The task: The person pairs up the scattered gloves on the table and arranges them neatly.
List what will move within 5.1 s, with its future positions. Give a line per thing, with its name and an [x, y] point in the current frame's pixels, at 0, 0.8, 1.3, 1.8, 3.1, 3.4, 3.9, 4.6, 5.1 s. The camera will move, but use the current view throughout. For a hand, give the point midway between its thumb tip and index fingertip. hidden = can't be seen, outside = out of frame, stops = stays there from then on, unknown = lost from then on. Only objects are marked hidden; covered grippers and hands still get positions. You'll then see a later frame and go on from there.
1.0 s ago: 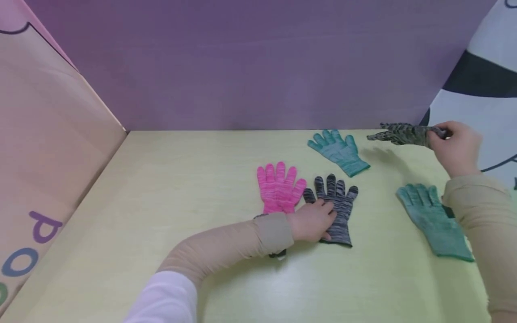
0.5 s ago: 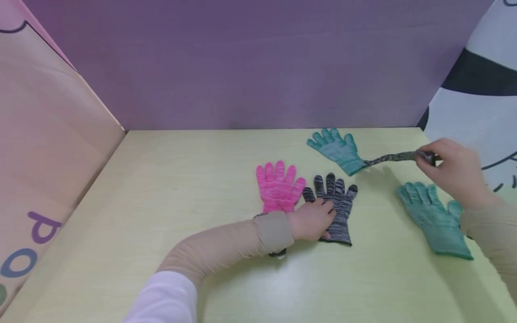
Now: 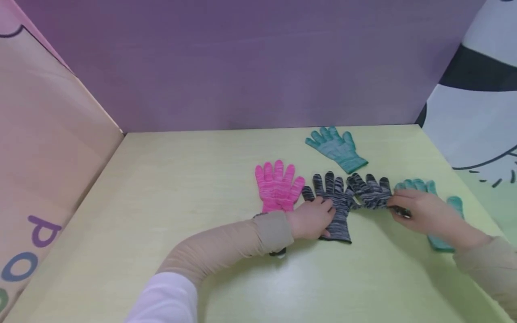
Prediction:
black and gray striped glove: [375, 195] [381, 214] [384, 218] [384, 218] [384, 218] [384, 218] [384, 217] [386, 216] [387, 215]
left hand: [335, 222] [335, 222] [335, 222] [335, 222] [370, 224] [374, 222] [375, 219] [370, 207] [368, 209]
right hand: [386, 210] [376, 240] [410, 216] [421, 215] [402, 213] [402, 215] [400, 222] [403, 215] [397, 200]

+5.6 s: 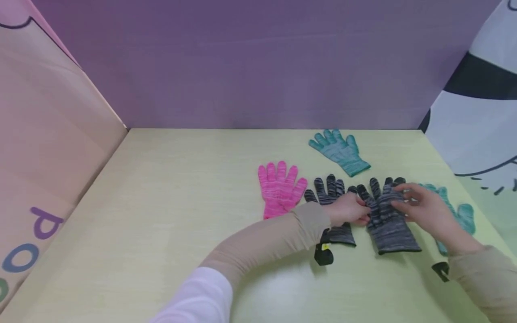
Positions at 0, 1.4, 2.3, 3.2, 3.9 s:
black and gray striped glove: [387, 214] [364, 199] [332, 206] stops
left hand: [370, 210] [344, 180] [316, 195] [314, 191] [310, 192]
right hand: [393, 196] [379, 186] [345, 202] [347, 205] [330, 238]

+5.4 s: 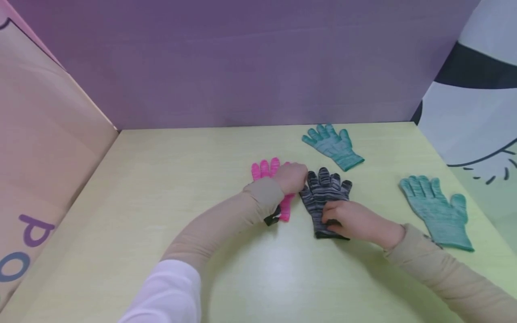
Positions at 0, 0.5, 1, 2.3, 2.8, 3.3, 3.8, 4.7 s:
left hand: [303, 182] [309, 173] [310, 173] [314, 173] [319, 172] [321, 213] [323, 222] [326, 222]
right hand: [327, 226] [326, 227] [327, 227] [328, 227] [329, 227] [335, 230] [334, 207] [324, 171]

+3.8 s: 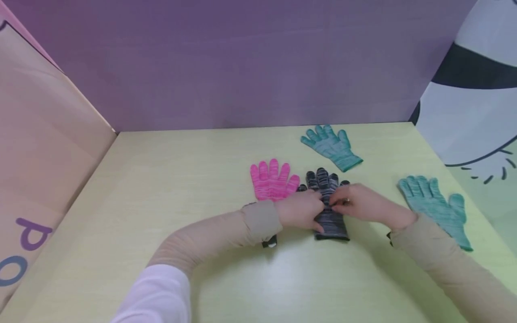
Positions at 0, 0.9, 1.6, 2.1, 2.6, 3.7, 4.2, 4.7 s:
right hand: [332, 207] [323, 172] [328, 172] [330, 167] [343, 172] [337, 178] [342, 175] [343, 172]

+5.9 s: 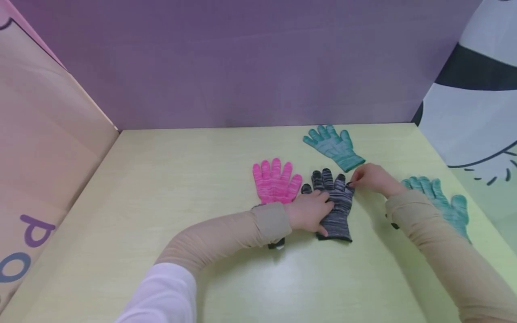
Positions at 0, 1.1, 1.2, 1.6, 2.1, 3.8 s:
left hand: [332, 219] [331, 220] [331, 221] [329, 220] [324, 186] unknown
right hand: [352, 184] [349, 197] [347, 201] [344, 209] [344, 209] unknown

